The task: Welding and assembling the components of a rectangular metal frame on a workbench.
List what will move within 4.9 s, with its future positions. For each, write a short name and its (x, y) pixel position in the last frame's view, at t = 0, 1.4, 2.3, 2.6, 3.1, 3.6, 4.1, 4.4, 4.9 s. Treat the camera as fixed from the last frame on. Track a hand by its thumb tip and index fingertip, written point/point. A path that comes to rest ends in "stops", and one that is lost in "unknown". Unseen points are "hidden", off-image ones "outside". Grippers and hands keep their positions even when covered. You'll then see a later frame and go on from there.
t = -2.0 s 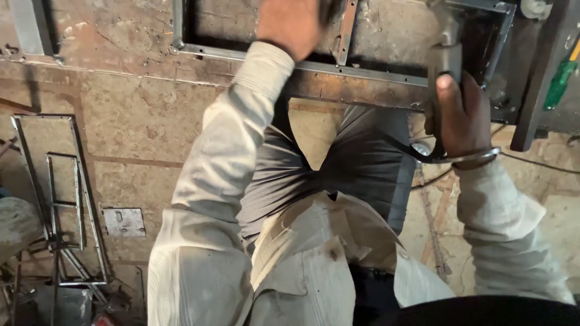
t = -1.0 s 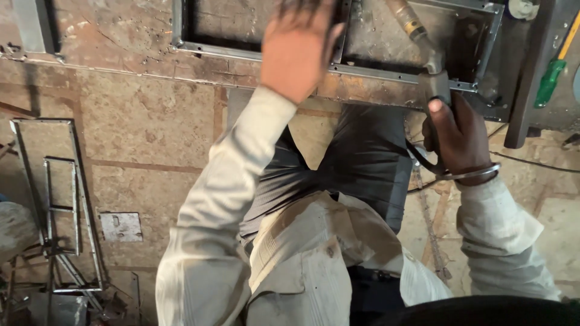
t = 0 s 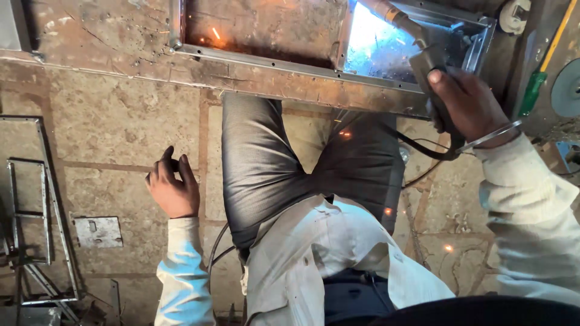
welding torch with black handle: (426, 62) (443, 37) (440, 37) (439, 36) (450, 38) (441, 40) (457, 62) (444, 122) (439, 133)
right hand: (434, 76)/(427, 93) (444, 54)/(446, 78) (450, 53)/(451, 76) (446, 56)/(442, 69) (456, 55)/(456, 82) (451, 57)/(457, 76) (463, 80)/(461, 104) (454, 141)/(455, 142) (450, 153)/(457, 135)

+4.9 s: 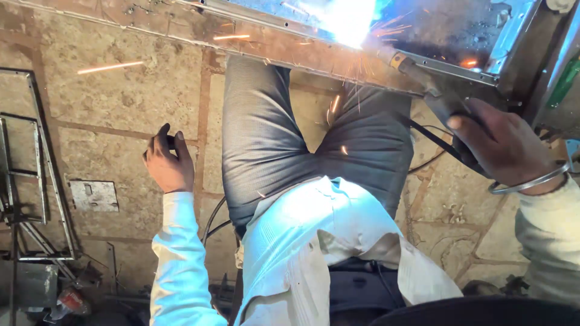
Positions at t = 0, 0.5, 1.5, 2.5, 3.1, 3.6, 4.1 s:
welding torch with black handle: (444, 103) (450, 105) (448, 108) (469, 154) (470, 123) hidden hidden
left hand: (180, 134)/(168, 125) (180, 131)/(168, 123) (176, 131)/(164, 122) (141, 136)/(128, 130) (139, 105)/(126, 95) (138, 41)/(122, 23) outside
right hand: (456, 123)/(464, 106) (463, 142)/(457, 122) (458, 146)/(453, 126) (466, 177)/(455, 162) (472, 128)/(456, 132) unknown

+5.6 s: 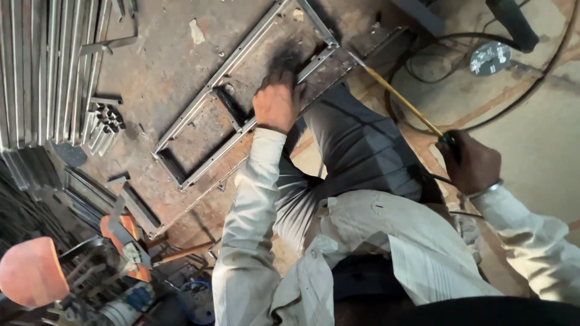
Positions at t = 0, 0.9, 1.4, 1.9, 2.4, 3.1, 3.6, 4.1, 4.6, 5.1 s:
yellow screwdriver with green handle: (406, 103) (396, 103) (395, 102) (397, 99) (394, 101) (420, 80) (413, 74) (412, 64) stops
right hand: (437, 145)/(448, 136) (428, 142)/(439, 135) (429, 144)/(433, 136) (431, 140)/(439, 132) (425, 141)/(434, 134) (462, 111)/(472, 107) (458, 107)/(471, 100) (456, 88)/(469, 85) stops

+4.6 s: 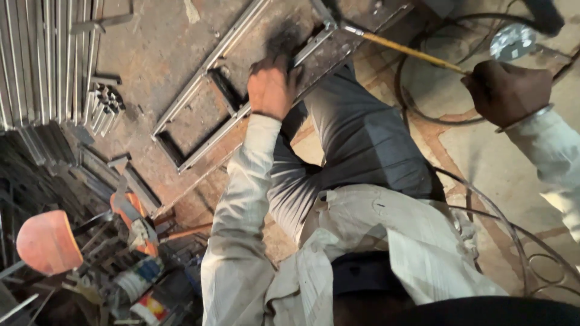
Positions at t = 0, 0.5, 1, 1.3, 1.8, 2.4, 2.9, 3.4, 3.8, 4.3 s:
yellow screwdriver with green handle: (415, 53) (414, 53) (415, 57) (412, 55) (425, 58) (389, 65) (352, 88) outside outside outside
left hand: (297, 71)/(286, 54) (298, 67)/(285, 57) (305, 71)/(293, 63) (306, 68)/(295, 61) (299, 65)/(297, 61) (161, 124)/(153, 137) (175, 142)/(171, 152) (188, 136)/(179, 145) (194, 136)/(184, 143) (194, 137)/(185, 143)
right hand: (466, 77)/(480, 76) (462, 78)/(476, 77) (467, 80)/(477, 83) (462, 78)/(473, 80) (478, 83)/(490, 82) (448, 102)/(454, 101) (412, 106)/(423, 102) (343, 13)/outside (243, 158)/(237, 146) (246, 153)/(243, 145)

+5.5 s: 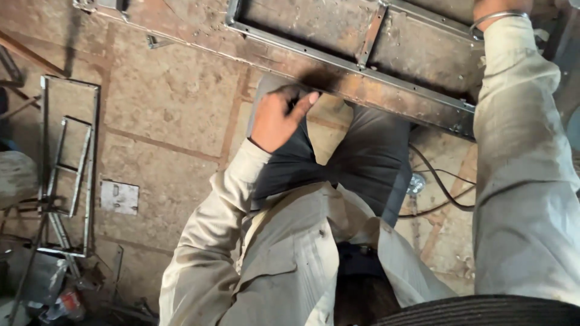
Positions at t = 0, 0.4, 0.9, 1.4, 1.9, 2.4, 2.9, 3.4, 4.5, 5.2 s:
yellow screwdriver with green handle: hidden (394, 59) (323, 51) (312, 30) (309, 35) (334, 59) (412, 141) (384, 146) (357, 119) (424, 164)
rectangular metal frame with crossbar: (372, 34) (372, 34) (372, 34) (372, 34) (372, 34) (372, 34) (372, 34) (372, 34) (372, 34) (403, 43)
left hand: (313, 94)/(299, 101) (273, 89)/(266, 101) (230, 36)/(226, 43) (224, 26)/(218, 28) (233, 5)/(228, 2) (256, 9)/(232, 6) (238, 26)/(215, 24) outside outside outside

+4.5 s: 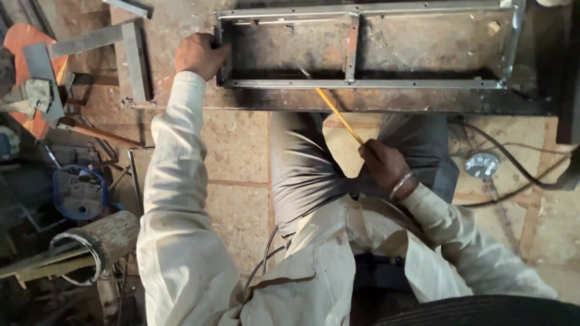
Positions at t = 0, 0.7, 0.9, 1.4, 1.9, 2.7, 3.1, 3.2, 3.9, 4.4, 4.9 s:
yellow screwdriver with green handle: (343, 120) (425, 145) (462, 143) (525, 113) (538, 79) (531, 85) (506, 131) (514, 119) (553, 101) (579, 66) (551, 33)
rectangular metal frame with crossbar: (352, 47) (371, 34) (377, 34) (348, 46) (378, 39) (372, 36) (374, 31) (375, 33) (386, 29) hidden hidden
left hand: (227, 45)/(215, 47) (234, 43)/(219, 44) (233, 42)/(215, 43) (241, 55)/(224, 54) (425, 86)/(419, 63) (452, 70)/(446, 57) (449, 69)/(448, 51) (449, 66)/(448, 50) (472, 58)/(460, 46) unknown
right hand: (362, 147)/(365, 151) (443, 176)/(443, 176) (473, 182)/(471, 186) (538, 151)/(540, 161) (554, 115)/(564, 122) (545, 121)/(552, 132) (513, 166)/(517, 176) (517, 153)/(521, 163) outside (579, 131)/(579, 139) (443, 21)/outside

